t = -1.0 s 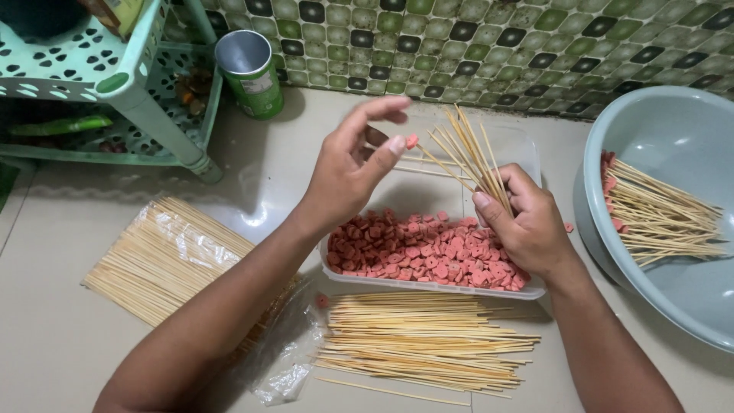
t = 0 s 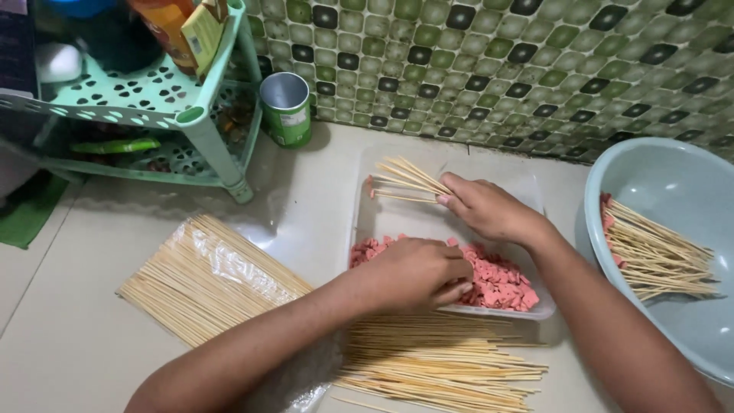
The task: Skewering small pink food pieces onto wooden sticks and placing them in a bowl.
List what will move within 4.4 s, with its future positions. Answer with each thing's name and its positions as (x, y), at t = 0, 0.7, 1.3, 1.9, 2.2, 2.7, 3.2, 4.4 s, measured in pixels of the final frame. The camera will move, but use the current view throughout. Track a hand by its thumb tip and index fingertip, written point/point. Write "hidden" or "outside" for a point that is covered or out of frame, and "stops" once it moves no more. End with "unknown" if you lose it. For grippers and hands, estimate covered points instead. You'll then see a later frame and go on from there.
bunch of wooden skewers: (422, 182) (408, 181) (412, 172) (401, 183) (403, 185) (424, 181) (447, 214) (491, 190)
single wooden skewer: (407, 197) (400, 197) (402, 203) (389, 204) hidden hidden hidden hidden
small pink food piece: (370, 189) (364, 192) (362, 205) (363, 205) hidden hidden hidden hidden
left hand: (462, 288)/(454, 283) (463, 289)/(453, 284) (462, 286)/(454, 282) (462, 287)/(454, 283) (461, 288)/(454, 283) (441, 251)/(442, 246) (446, 275)/(460, 274) (433, 169)/(432, 163)
right hand: (451, 200)/(449, 201) (428, 197)/(434, 200) (437, 191)/(437, 191) (415, 200)/(418, 210) (419, 201)/(421, 212) (444, 202)/(449, 211) (472, 241)/(471, 240) (499, 222)/(499, 207)

